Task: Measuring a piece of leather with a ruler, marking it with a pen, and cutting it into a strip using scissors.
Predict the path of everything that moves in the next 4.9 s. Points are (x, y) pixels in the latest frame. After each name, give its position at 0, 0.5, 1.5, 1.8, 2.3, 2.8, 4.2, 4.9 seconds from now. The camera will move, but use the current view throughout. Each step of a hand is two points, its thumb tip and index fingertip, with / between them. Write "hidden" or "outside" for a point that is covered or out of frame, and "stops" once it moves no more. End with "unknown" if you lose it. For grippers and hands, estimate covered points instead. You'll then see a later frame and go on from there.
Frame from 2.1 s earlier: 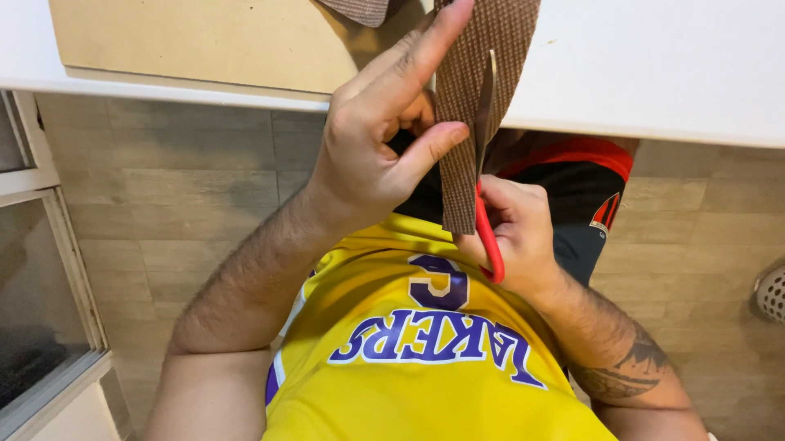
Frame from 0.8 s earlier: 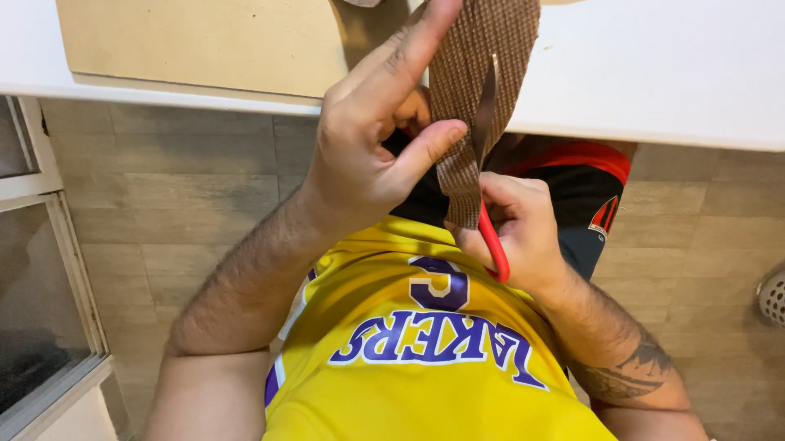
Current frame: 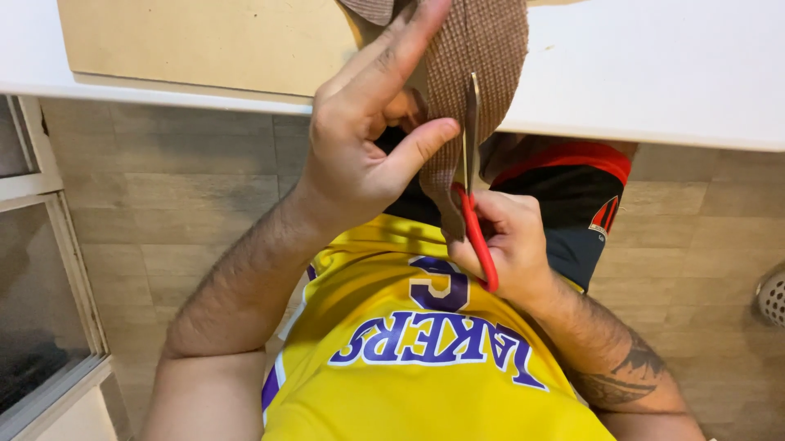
red-handled scissors: (469, 190) (476, 192) (470, 187) (470, 191) (476, 175) (476, 181) (483, 174) (473, 177)
dark brown textured leather strip: (464, 86) (461, 85) (455, 83) (456, 80) (463, 78) (468, 79) (480, 78) (475, 72)
left hand: (455, 118)/(436, 12) (456, 109)/(433, 1) (452, 123)/(435, 17) (448, 97)/outside (456, 115)/(434, 5) (462, 117)/(440, 8) (467, 119)/(454, 8) (456, 108)/(436, 2)
right hand: (455, 236)/(465, 230) (443, 234)/(460, 231) (442, 224)/(458, 227) (437, 232)/(458, 229) (441, 216)/(461, 216) stops

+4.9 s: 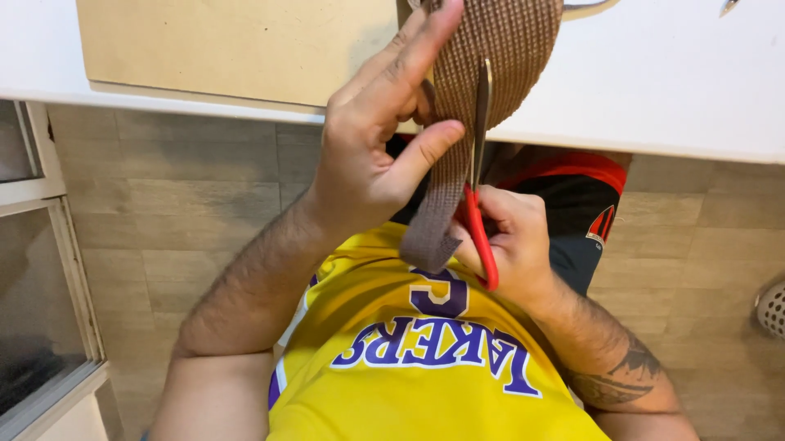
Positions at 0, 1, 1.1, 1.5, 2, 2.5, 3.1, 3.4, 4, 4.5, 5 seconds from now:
red-handled scissors: (473, 184) (478, 173) (477, 174) (478, 180) (476, 184) (480, 174) (481, 180) (482, 178) (489, 169) (486, 173) (485, 174)
dark brown textured leather strip: (476, 83) (483, 78) (483, 79) (486, 78) (496, 66) (495, 74) (491, 76) (500, 67) (510, 63) (506, 61) (516, 57)
left hand: (457, 117)/(440, 18) (467, 117)/(459, 22) (466, 118)/(461, 24) (469, 117)/(466, 24) (471, 87)/outside (473, 112)/(480, 22) (474, 118)/(483, 29) (482, 106)/(463, 6) (490, 107)/(487, 8) (488, 110)/(480, 8) (494, 81)/outside
right hand: (443, 223)/(469, 227) (448, 212)/(449, 195) (449, 212)/(451, 199) (455, 217)/(452, 212) (448, 220)/(450, 209) (449, 219)/(449, 192) (457, 216)/(455, 211) (458, 219)/(458, 211) (464, 213)/(459, 200) (461, 213)/(462, 213) (456, 216)/(455, 199)

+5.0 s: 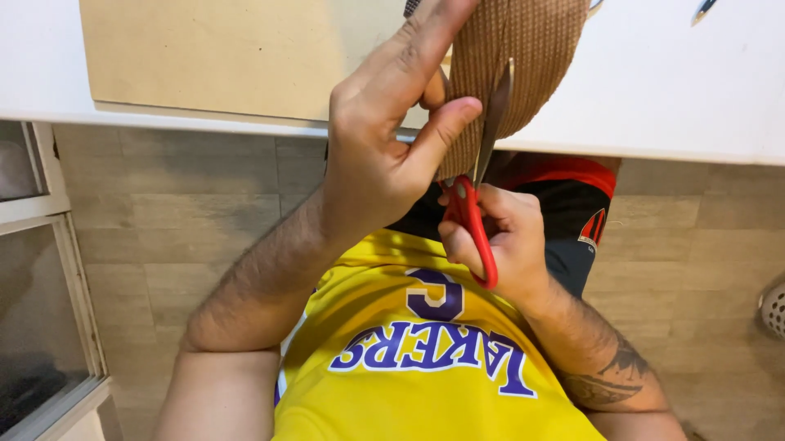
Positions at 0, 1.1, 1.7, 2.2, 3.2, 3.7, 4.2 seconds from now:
red-handled scissors: (473, 183) (476, 182) (473, 178) (474, 179) (488, 176) (481, 178) (493, 162)
dark brown textured leather strip: (493, 74) (495, 70) (498, 63) (504, 61) (515, 67) (517, 58) (512, 66)
left hand: (475, 95)/(461, 7) (472, 106)/(454, 12) (472, 81)/outside (476, 87)/(481, 14) (487, 117)/(491, 51) (495, 51)/(467, 84) (490, 76)/(467, 112)
right hand: (448, 223)/(445, 207) (451, 218)/(456, 209) (446, 216)/(450, 202) (446, 217)/(450, 202) (461, 215)/(468, 218) (452, 210)/(468, 207) (461, 204)/(475, 211)

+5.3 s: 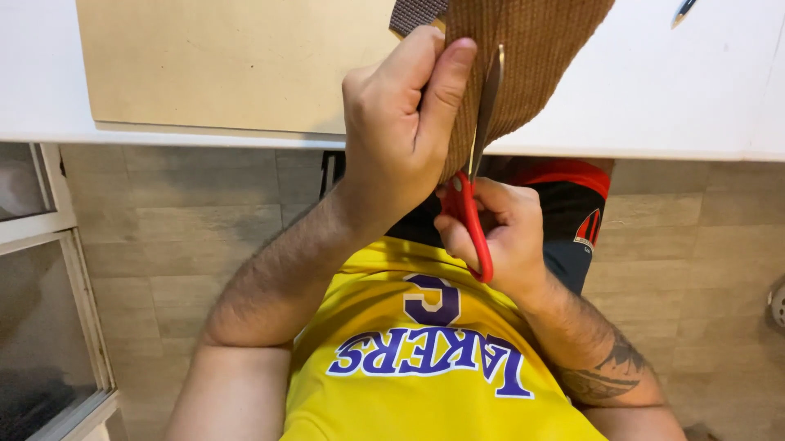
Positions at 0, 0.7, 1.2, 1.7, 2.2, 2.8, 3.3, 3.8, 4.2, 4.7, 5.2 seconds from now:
red-handled scissors: (469, 175) (484, 169) (480, 172) (492, 150) (489, 151) (500, 138) (504, 139) (496, 145) (507, 132) (506, 136) (519, 109)
dark brown textured leather strip: (486, 80) (503, 75) (497, 68) (508, 69) (500, 69) (503, 76) (508, 84) (500, 82) (504, 89) (509, 89) (514, 66)
long brown leather offcut: hidden hidden hidden hidden hidden hidden hidden hidden hidden (581, 51) (593, 23)
left hand: (459, 50)/(426, 102) (474, 72)/(442, 120) (470, 70)/(436, 119) (487, 57)/(462, 101) (483, 52)/(456, 102) (494, 72)/(456, 123) (506, 31)/(454, 89) (498, 32)/(449, 90) (503, 43)/(452, 97) (510, 52)/(463, 106) (512, 22)/(499, 58)
right hand: (442, 220)/(446, 204) (453, 208)/(476, 222) (451, 211)/(457, 214) (456, 197)/(466, 207) (461, 199)/(470, 207) (463, 188)/(475, 196) (458, 190)/(471, 199) (458, 189)/(493, 210) (460, 186)/(477, 203) (461, 181)/(475, 202) (471, 157)/(482, 180)

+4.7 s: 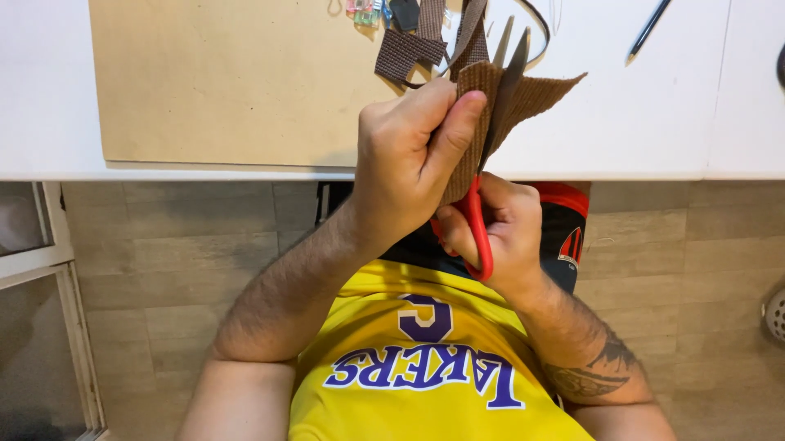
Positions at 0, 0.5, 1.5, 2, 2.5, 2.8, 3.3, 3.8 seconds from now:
red-handled scissors: (481, 165) (488, 143) (547, 97) (584, 67) (578, 69) (575, 69) (565, 78) (565, 76)
dark brown textured leather strip: (475, 129) (477, 109) (555, 10) outside outside outside outside (526, 11)
long brown leather offcut: (530, 98) (534, 80) outside stops
left hand: (473, 99)/(438, 143) (471, 76)/(466, 102) outside outside outside/(557, 14) outside/(553, 17) outside/(520, 16) outside/(510, 30)
right hand: (442, 206)/(457, 225) (450, 185)/(462, 204) unknown

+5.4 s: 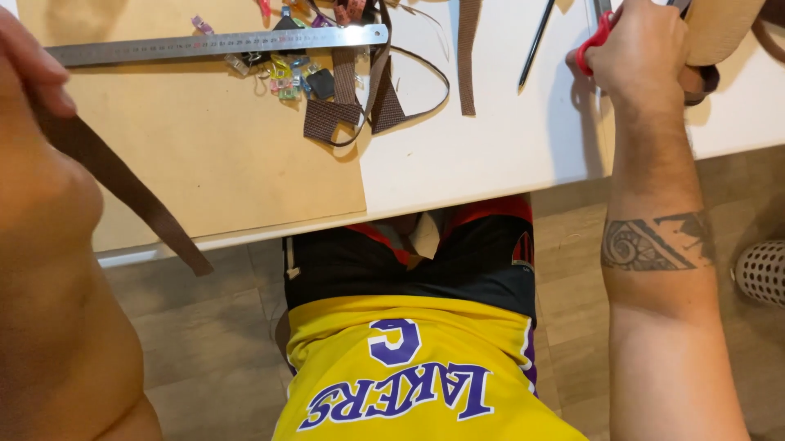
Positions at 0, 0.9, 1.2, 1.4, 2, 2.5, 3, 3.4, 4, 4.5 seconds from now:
dark brown textured leather strip: (98, 165) (144, 187) (128, 185) (135, 174) (167, 251) (330, 164) (386, 188) (478, 235) (387, 198) (372, 189)
tan tapered leather panel: (721, 27) (663, 1) (401, 45) (319, 96) (367, 155) (385, 154) (366, 148) (300, 139) (337, 186) (337, 186)
left hand: (35, 104)/(78, 91) (104, 90)/(123, 53) (229, 93)/(238, 82) (219, 97)/(239, 73) (280, 128)/(270, 132) (341, 153)/(329, 147) (383, 178)/(374, 167) (298, 142)/(296, 129) (333, 191)/(319, 179) (338, 192)/(297, 173)
right hand: (604, 58)/(614, 39) outside (424, 71)/(441, 59) (329, 130)/(337, 106) (330, 147)/(307, 171) (408, 117)/(404, 115) (389, 186)/(402, 178) (545, 190)/(558, 185) (407, 189)/(417, 176) (377, 171)/(394, 160)

